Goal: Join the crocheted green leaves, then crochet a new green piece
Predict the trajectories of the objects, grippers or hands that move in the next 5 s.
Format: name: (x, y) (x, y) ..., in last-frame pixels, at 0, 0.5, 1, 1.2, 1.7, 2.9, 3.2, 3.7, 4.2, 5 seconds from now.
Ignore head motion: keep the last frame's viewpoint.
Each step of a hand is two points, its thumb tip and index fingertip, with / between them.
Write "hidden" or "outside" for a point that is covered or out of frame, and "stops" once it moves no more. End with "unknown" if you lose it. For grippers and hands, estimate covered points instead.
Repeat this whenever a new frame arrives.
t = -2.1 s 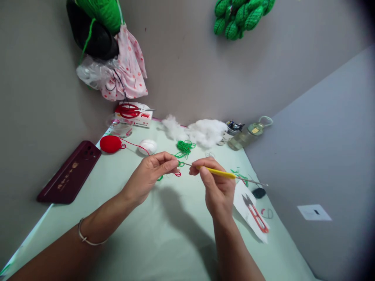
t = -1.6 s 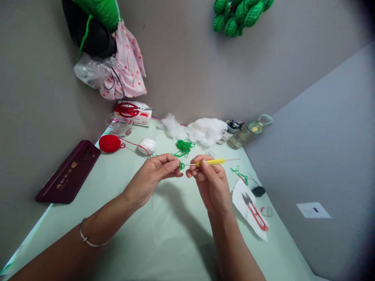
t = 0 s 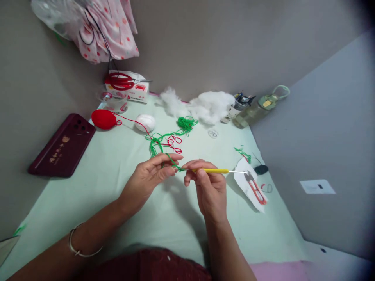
yellow crochet hook: (212, 171) (203, 168) (196, 167) (198, 168) (199, 170) (186, 194) (205, 168) (205, 170) (207, 173) (202, 170)
green crochet piece with yarn: (180, 169) (175, 168) (173, 174) (172, 173) (171, 172) stops
left hand: (174, 165)/(180, 158) (169, 165)/(170, 161) (178, 181)/(174, 151) (177, 181)/(175, 155) (173, 171)/(173, 156) (177, 174)/(173, 154) (172, 173)/(176, 156) (170, 172)/(175, 158) stops
right hand: (200, 169)/(191, 169) (192, 166)/(183, 167) (186, 166)/(179, 168) (186, 167)/(179, 168) (186, 169)/(179, 168) (177, 177)/(170, 170) (195, 167)/(186, 168) (194, 170)/(183, 170) (192, 172)/(183, 170) (191, 169)/(183, 169)

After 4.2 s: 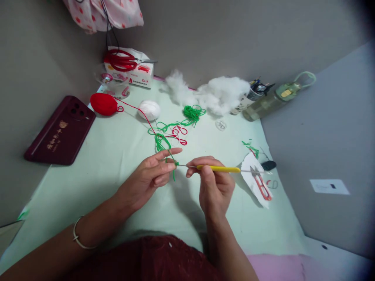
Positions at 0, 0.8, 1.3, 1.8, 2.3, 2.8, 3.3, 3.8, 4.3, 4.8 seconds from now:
yellow crochet hook: (219, 169) (213, 164) (216, 176) (210, 169) (220, 164) (217, 170) (209, 167) (216, 176) (206, 169) (219, 170)
right hand: (202, 166)/(191, 164) (200, 163)/(191, 163) (197, 171)/(186, 166) (195, 165)/(186, 164) (205, 162)/(195, 162) (199, 169)/(189, 165) (198, 165)/(187, 164) (196, 171)/(186, 166) (193, 165)/(183, 164) (199, 166)/(191, 163)

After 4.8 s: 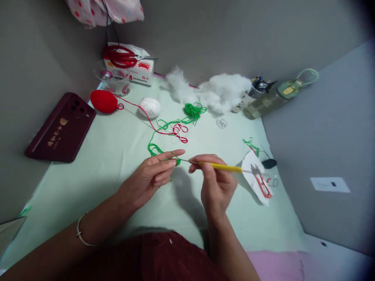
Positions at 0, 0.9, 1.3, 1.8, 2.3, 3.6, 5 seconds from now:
yellow crochet hook: (221, 167) (216, 162) (221, 172) (217, 164) (219, 162) (208, 165) (208, 176)
right hand: (200, 163)/(193, 160) (201, 162)/(193, 161) (202, 169)/(191, 165) (204, 163)/(194, 163) (205, 163)/(195, 163) (193, 162)/(186, 161) (183, 165)/(185, 165)

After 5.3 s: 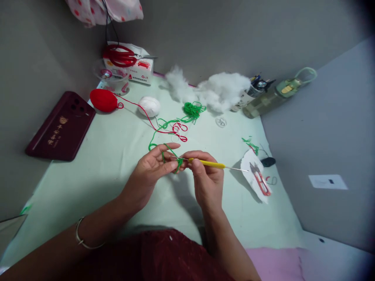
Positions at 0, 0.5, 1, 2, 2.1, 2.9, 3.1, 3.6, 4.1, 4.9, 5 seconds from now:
yellow crochet hook: (207, 163) (217, 172) (217, 166) (213, 159) (216, 160) (207, 169) (196, 182) (209, 160) (210, 156) (202, 163) (202, 163)
left hand: (180, 161)/(179, 147) (177, 160)/(177, 146) (178, 160)/(180, 146) (179, 163)/(183, 149) (178, 161)/(183, 148) (181, 162)/(183, 150) (178, 159)/(183, 150) (184, 166)/(184, 148) (185, 169)/(184, 151) (179, 162)/(178, 144) (178, 161)/(177, 143)
right hand: (193, 159)/(188, 157) (199, 166)/(188, 162) (201, 162)/(190, 161) (202, 157)/(191, 159) (205, 159)/(192, 160) (188, 165)/(180, 160) (185, 168)/(178, 160) (196, 157)/(188, 156) (202, 152)/(195, 155) (182, 167)/(187, 165) (181, 167)/(187, 165)

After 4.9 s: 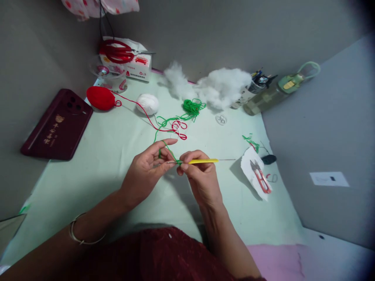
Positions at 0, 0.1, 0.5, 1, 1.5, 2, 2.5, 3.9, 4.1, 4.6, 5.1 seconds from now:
yellow crochet hook: (201, 161) (201, 161) (200, 162) (201, 160) (201, 165) (206, 165) (207, 165) (200, 181) (215, 160) (218, 169) (217, 162)
left hand: (178, 160)/(176, 142) (176, 159)/(176, 141) (174, 157)/(174, 144) (172, 154)/(173, 144) (177, 158)/(174, 142) (177, 160)/(176, 142) (176, 157)/(178, 144) (176, 157)/(181, 149) (176, 158)/(180, 146) (176, 157)/(178, 144) (176, 157)/(180, 147)
right hand: (180, 165)/(186, 163) (180, 165)/(186, 163) (179, 167)/(186, 165) (183, 158)/(189, 159) (181, 159)/(180, 159) (186, 159)/(184, 157) (188, 158)/(185, 157) (184, 166)/(177, 159) (196, 157)/(187, 158) (195, 164)/(185, 163) (196, 160)/(187, 159)

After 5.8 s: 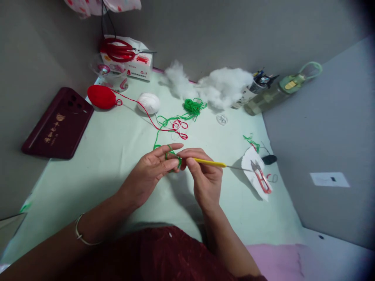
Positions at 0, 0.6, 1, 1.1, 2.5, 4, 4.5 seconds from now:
yellow crochet hook: (208, 162) (182, 188) (211, 166) (206, 175) (215, 160) (218, 166) (224, 167)
right hand: (190, 157)/(184, 157) (178, 170)/(168, 163) (187, 161)/(179, 159) (184, 164)/(176, 160) (199, 157)/(191, 158) (196, 163)/(188, 161) (198, 161)/(189, 159)

